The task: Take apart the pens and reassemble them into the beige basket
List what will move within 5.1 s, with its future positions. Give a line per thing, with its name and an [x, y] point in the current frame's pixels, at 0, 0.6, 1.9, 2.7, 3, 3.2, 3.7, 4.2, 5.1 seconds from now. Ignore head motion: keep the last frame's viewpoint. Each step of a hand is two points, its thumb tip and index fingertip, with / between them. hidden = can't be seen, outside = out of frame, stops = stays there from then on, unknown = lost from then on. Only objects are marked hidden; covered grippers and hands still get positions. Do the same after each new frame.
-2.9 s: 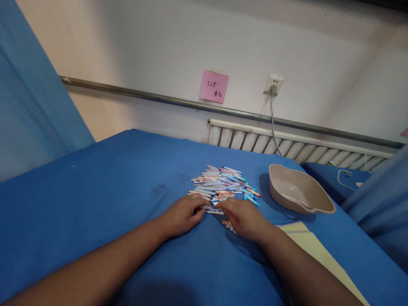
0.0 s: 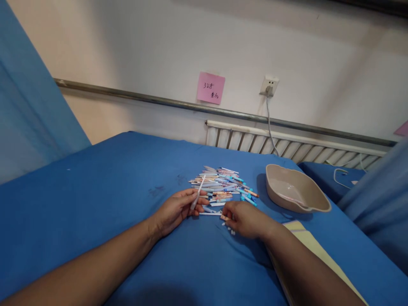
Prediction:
pale pink pen barrel: [194, 202] [193, 198] [201, 207] [203, 210] [201, 211] [200, 209] [206, 205] [206, 203] [210, 206]
pale pink pen top: hidden hidden [229, 195] [224, 206] [216, 209] [215, 208] [216, 205] [216, 205] [227, 201]
left hand: [200, 195]/[206, 194] [198, 192]/[203, 191] [207, 211]/[214, 207] [209, 214]/[214, 213] [209, 214]/[215, 215] [208, 211]/[212, 203] [207, 202]/[206, 205] [207, 206]/[206, 198] [210, 210]/[206, 209]
right hand: [226, 222]/[224, 218] [242, 206]/[245, 206] [230, 196]/[227, 198] [223, 211]/[220, 209] [220, 212]/[219, 212] [219, 209]/[221, 214] [221, 207]/[223, 212] [221, 206]/[224, 212] [220, 204]/[224, 204]

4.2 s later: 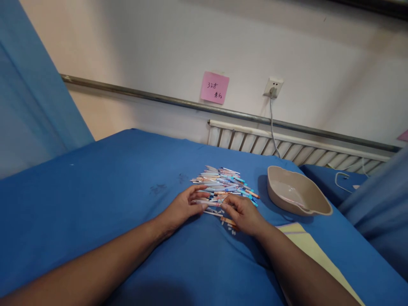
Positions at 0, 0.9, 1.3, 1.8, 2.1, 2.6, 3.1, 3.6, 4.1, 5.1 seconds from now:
pale pink pen barrel: [207, 202] [212, 205] [211, 209] [205, 202] [206, 202] [206, 205] [282, 175] [276, 185] [277, 185] [281, 187]
pale pink pen top: [217, 204] [229, 201] [228, 202] [217, 203] [216, 204] [217, 207] hidden hidden hidden [295, 195]
left hand: [208, 205]/[208, 197] [212, 209]/[208, 208] [214, 213]/[213, 214] [208, 207]/[211, 206] [209, 205]/[210, 205] [209, 210]/[213, 200] [210, 206]/[210, 207] [208, 204]/[209, 206] [206, 201]/[208, 201] [203, 203]/[206, 204]
right hand: [223, 206]/[225, 211] [221, 204]/[225, 204] [220, 204]/[228, 207] [219, 202]/[222, 206] [217, 207]/[217, 207] [219, 212]/[215, 209] [288, 179]/[287, 179] [282, 192]/[280, 190] [267, 172]/[263, 173] [229, 203]/[228, 207]

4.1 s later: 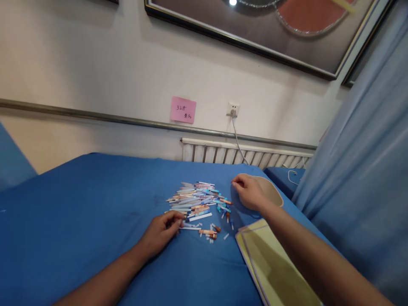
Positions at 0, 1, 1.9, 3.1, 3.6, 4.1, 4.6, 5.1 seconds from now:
white pen refill: [191, 228] [191, 228] [191, 228] [192, 224] [211, 207] [217, 202] [216, 202] [214, 204]
left hand: [184, 220]/[186, 220] [182, 223]/[186, 224] [184, 234]/[182, 240] [184, 224]/[187, 221] [175, 217]/[177, 216] [184, 228]/[192, 221] [185, 227]/[192, 218] [181, 226]/[187, 219]
right hand: [235, 184]/[232, 185] [208, 218]/[207, 221] [204, 220]/[204, 223] [199, 215]/[198, 219] [220, 196]/[217, 203] [225, 194]/[223, 199] [224, 194]/[222, 199] [222, 194]/[219, 200]

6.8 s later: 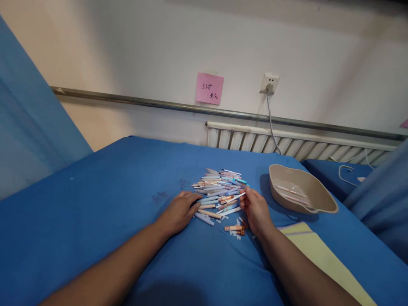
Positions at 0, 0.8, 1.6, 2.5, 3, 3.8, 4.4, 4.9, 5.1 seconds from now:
white pen refill: [236, 197] [238, 192] [222, 198] [240, 193] [236, 195] [231, 198] [225, 200] [223, 208] [224, 208]
peach pen barrel: hidden hidden hidden [211, 203] [208, 206] [210, 207] [210, 215] [211, 224] [211, 226]
left hand: [200, 204]/[205, 198] [202, 202]/[206, 201] [208, 208]/[210, 205] [207, 209]/[211, 201] [207, 202]/[207, 205] [210, 208]/[210, 211] [213, 206]/[212, 215] [218, 222]/[221, 223] [219, 224]/[219, 225]
right hand: [246, 187]/[242, 194] [252, 185]/[245, 189] [232, 196]/[227, 207] [251, 186]/[248, 192] [249, 188]/[241, 193] [244, 190]/[236, 195] [226, 202]/[220, 208] [224, 205]/[218, 210] [229, 202]/[221, 205]

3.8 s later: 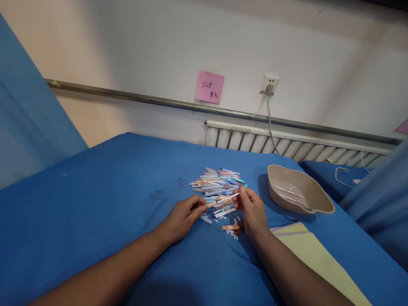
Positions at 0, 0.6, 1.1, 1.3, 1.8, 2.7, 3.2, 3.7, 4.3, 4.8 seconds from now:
white pen refill: [229, 197] [223, 200] [221, 207] [222, 207] [217, 199] [215, 199] [223, 205] hidden hidden hidden
peach pen barrel: [208, 207] [207, 214] [208, 223] [209, 225] [204, 218] [202, 218] [211, 211] [210, 212] [202, 213] [203, 209]
peach pen top: [230, 228] [230, 228] [230, 228] [230, 228] [230, 228] [226, 204] [230, 202] [230, 204] [224, 210] [227, 208]
left hand: [208, 207]/[208, 210] [211, 205]/[210, 214] [216, 221]/[218, 222] [216, 224]/[216, 224] [213, 214]/[211, 214] [211, 212]/[211, 212] [214, 215]/[213, 217] [215, 216]/[213, 214] [214, 215]/[212, 212] [210, 206]/[207, 202]
right hand: [242, 190]/[234, 194] [224, 201]/[218, 207] [222, 205]/[216, 209] [227, 201]/[219, 204] [237, 213]/[239, 213] [229, 207]/[226, 209] [234, 197]/[235, 202] [228, 206]/[229, 206] [221, 214]/[219, 212] [223, 211]/[221, 210]

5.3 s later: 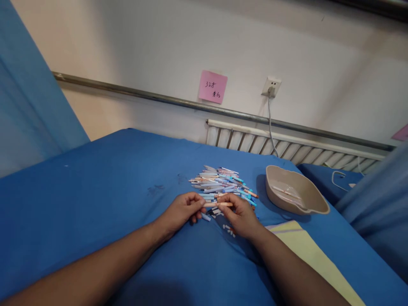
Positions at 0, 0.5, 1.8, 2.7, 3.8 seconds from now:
peach pen top: [224, 204] [222, 205] [218, 198] stops
left hand: [208, 201]/[205, 205] [209, 207]/[205, 206] [211, 207]/[210, 207] [211, 210]/[211, 210] [212, 209]/[212, 212]
right hand: [220, 206]/[218, 205] [220, 207]/[218, 206] [236, 194]/[234, 191] [227, 197]/[233, 194] [231, 192]/[228, 190]

